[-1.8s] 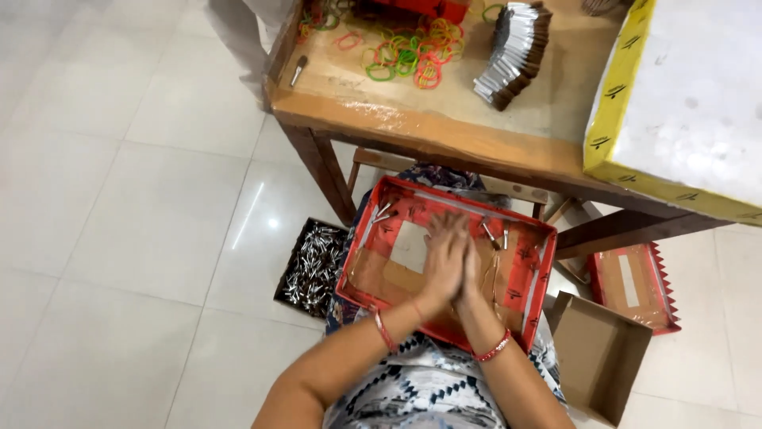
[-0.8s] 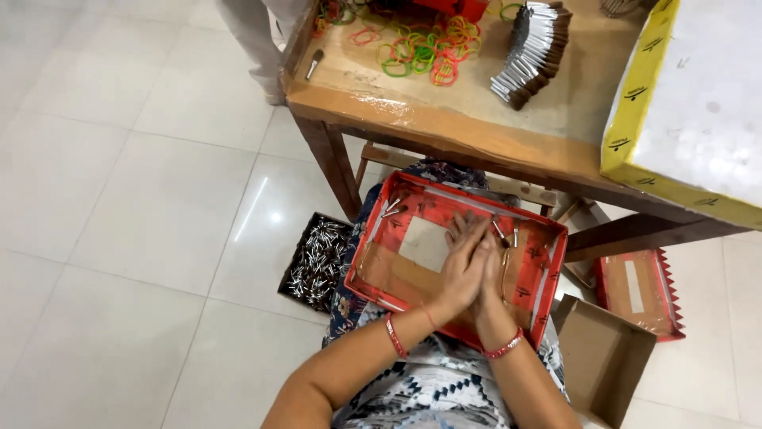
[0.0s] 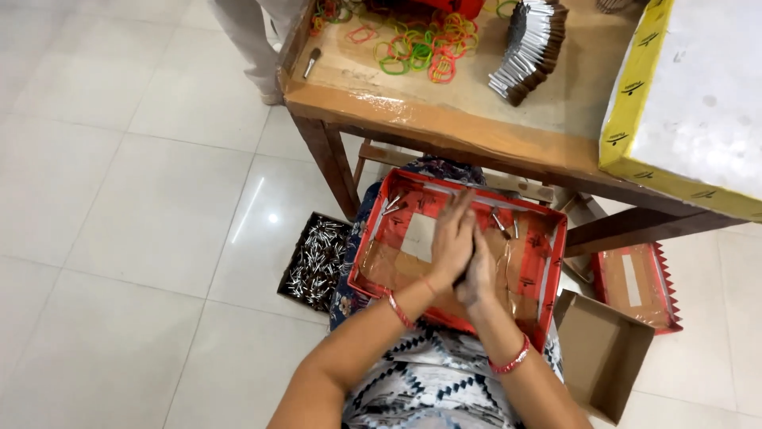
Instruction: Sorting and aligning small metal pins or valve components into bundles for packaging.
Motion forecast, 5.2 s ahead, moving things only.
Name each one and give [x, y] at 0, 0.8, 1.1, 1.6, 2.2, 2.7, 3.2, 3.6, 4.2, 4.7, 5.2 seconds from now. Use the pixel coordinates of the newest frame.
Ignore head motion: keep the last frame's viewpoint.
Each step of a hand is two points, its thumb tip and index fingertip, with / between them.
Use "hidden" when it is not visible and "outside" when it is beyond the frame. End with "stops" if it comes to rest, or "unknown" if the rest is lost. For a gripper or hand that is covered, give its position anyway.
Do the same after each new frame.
bundle of brush heads with metal ferrules: [466, 262] [476, 263] [476, 264] [475, 266] [475, 268] [473, 260] [477, 263] [486, 273] hidden hidden hidden
left hand: [479, 226]/[483, 204] [477, 217]/[477, 193] [482, 220]/[483, 195] [485, 224]/[492, 202] [491, 228]/[495, 205] [483, 221]/[489, 201] [480, 219]/[487, 196] [499, 229]/[504, 206] [503, 229]/[508, 209] [502, 230]/[507, 207] [497, 232]/[505, 209]
right hand: [484, 228]/[466, 212] [488, 225]/[472, 213] [492, 225]/[475, 209] [492, 223]/[476, 210] [497, 231]/[481, 213] [492, 226]/[475, 213] [493, 224]/[475, 215] [506, 232]/[490, 217] [516, 235]/[498, 219] [514, 236]/[498, 217] [508, 236]/[492, 216]

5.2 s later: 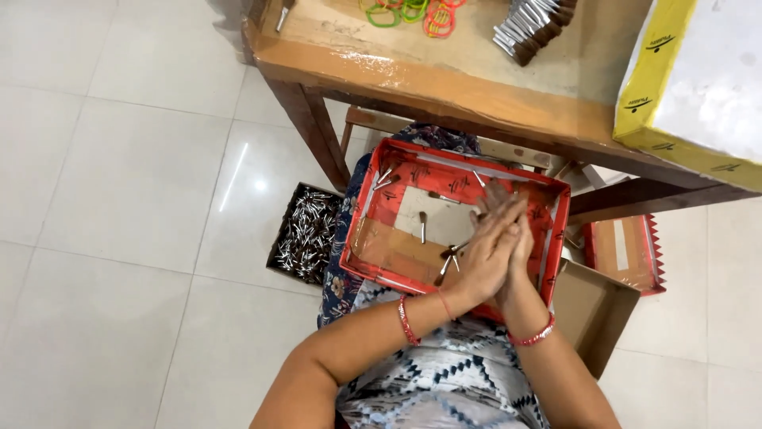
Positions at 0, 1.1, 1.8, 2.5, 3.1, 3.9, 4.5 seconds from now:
bundle of brush heads with metal ferrules: hidden [475, 236] [497, 254] [495, 248] [492, 243] [495, 245] [487, 240]
left hand: [502, 205]/[510, 181] [496, 191]/[501, 164] [514, 208]/[517, 182] [514, 211]/[516, 185] [511, 203]/[515, 176] [502, 192]/[504, 165] [507, 201]/[511, 175]
right hand: [512, 208]/[495, 187] [499, 197]/[479, 177] [512, 206]/[489, 187] [514, 203]/[497, 185] [516, 207]/[496, 187] [512, 200]/[496, 185] [513, 198]/[494, 179]

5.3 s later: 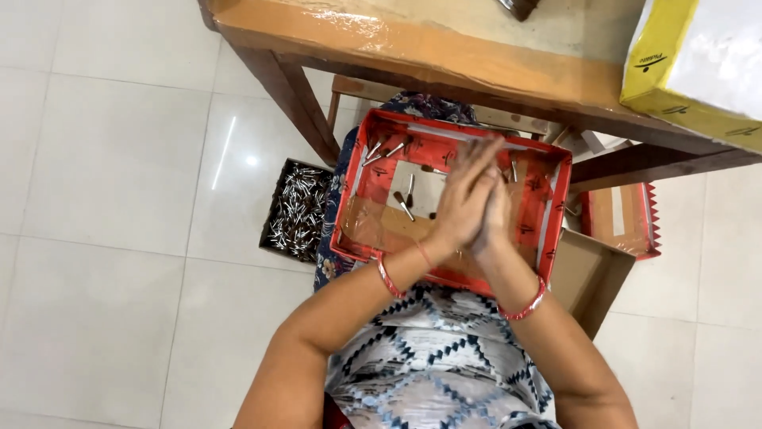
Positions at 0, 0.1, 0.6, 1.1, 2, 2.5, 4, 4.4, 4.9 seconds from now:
left hand: [490, 173]/[499, 143] [482, 164]/[491, 134] [481, 172]/[488, 144] [480, 169]/[486, 138] [489, 181]/[492, 150] [486, 182]/[490, 149] [458, 209]/[486, 159] [472, 179]/[479, 146] [486, 188]/[487, 154]
right hand: [494, 171]/[473, 149] [491, 172]/[470, 152] [485, 180]/[465, 163] [485, 173]/[468, 153] [491, 177]/[471, 156] [489, 177]/[470, 156] [504, 193]/[477, 167] [477, 187]/[453, 174] [485, 184]/[465, 164]

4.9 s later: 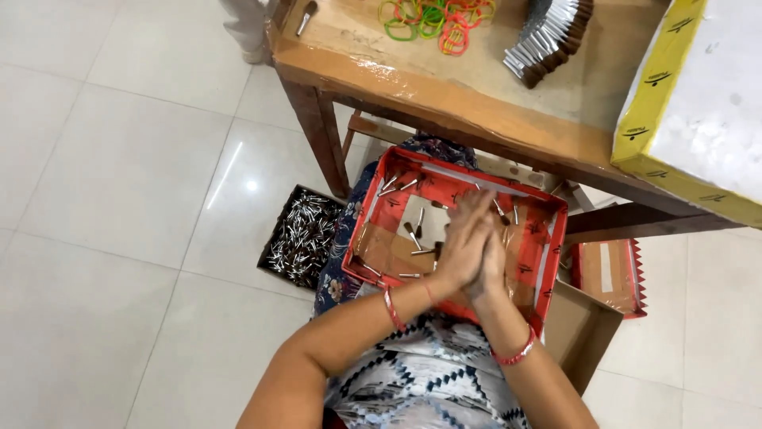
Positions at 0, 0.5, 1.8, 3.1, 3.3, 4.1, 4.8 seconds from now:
bundle of brush heads with metal ferrules: hidden hidden hidden [474, 257] [477, 239] [472, 247] [464, 227]
left hand: [490, 222]/[493, 192] [494, 221]/[496, 194] [492, 219]/[497, 193] [493, 214]/[504, 184] [475, 203]/[501, 167] [458, 227]/[493, 179] [443, 193]/[456, 171]
right hand: [488, 219]/[471, 200] [496, 218]/[477, 198] [492, 219]/[473, 200] [490, 226]/[475, 207] [504, 225]/[478, 203] [506, 236]/[471, 205] [461, 217]/[454, 204]

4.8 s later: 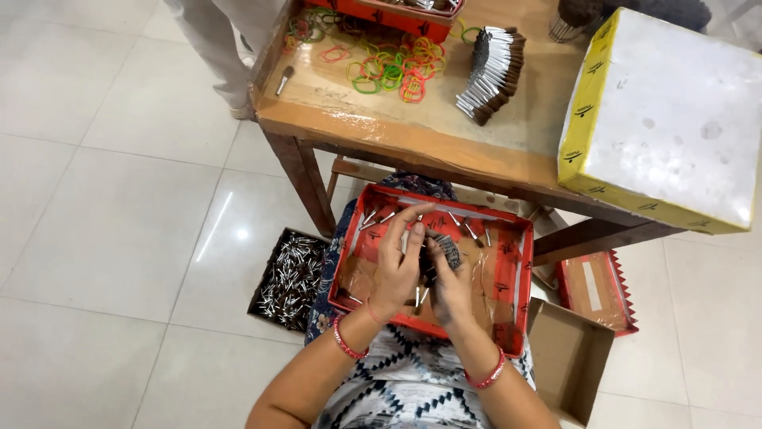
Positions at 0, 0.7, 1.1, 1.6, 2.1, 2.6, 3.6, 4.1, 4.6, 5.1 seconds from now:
bundle of brush heads with metal ferrules: [439, 255] [441, 272] [430, 270] [438, 274] [423, 280] [424, 279] [435, 277] [432, 276] [444, 269] [432, 270]
left hand: [411, 223]/[422, 203] [421, 262]/[417, 213] [411, 265]/[407, 223] [417, 265]/[413, 227] [407, 273]/[412, 218] [411, 278]/[409, 230] [405, 280]/[419, 218] [409, 279]/[408, 228] [409, 264]/[410, 246] [408, 276]/[420, 246]
right hand: [435, 245]/[428, 234] [434, 267]/[434, 253] [428, 266]/[427, 251] [430, 266]/[430, 254] [426, 281]/[421, 261] [427, 282]/[421, 263] [427, 279]/[426, 264] [426, 279]/[423, 263] [422, 268]/[426, 260] [423, 268]/[419, 250]

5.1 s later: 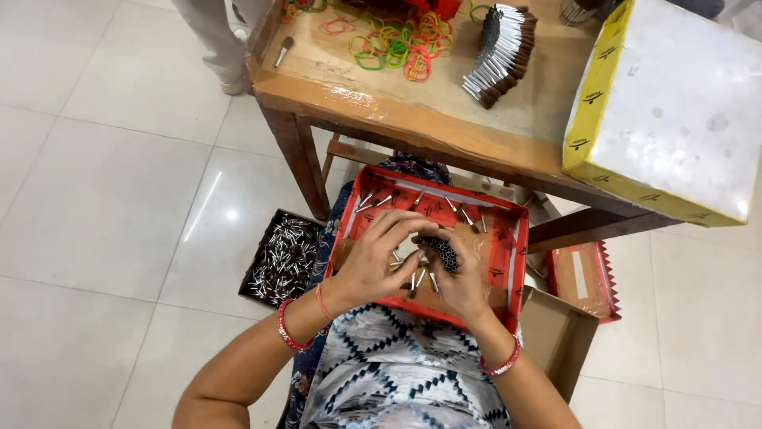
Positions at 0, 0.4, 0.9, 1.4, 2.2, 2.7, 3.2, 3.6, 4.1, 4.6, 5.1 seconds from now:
bundle of brush heads with metal ferrules: [438, 251] [415, 261] stops
bundle of brush heads with metal ferrules: [489, 82] [489, 82] [489, 82] [481, 65] [505, 56] [474, 147] [451, 217] [433, 223] [437, 226] hidden hidden
left hand: [417, 257]/[430, 226] [400, 225]/[406, 208] [392, 205]/[399, 194] [394, 192]/[401, 183] [408, 168]/[416, 157] [473, 186]/[492, 104] [455, 239]/[464, 184] [406, 187]/[425, 180] [415, 181]/[437, 181] [464, 219]/[473, 196] [452, 213]/[456, 190]
right hand: [429, 250]/[425, 232] [448, 185]/[455, 167] [462, 88]/[486, 41] [466, 91]/[476, 58] [480, 65]/[498, 48] [461, 150]/[456, 130] [437, 213]/[429, 200] [457, 211]/[437, 198] [468, 213]/[443, 199] [464, 218]/[450, 193] [460, 210]/[438, 193]

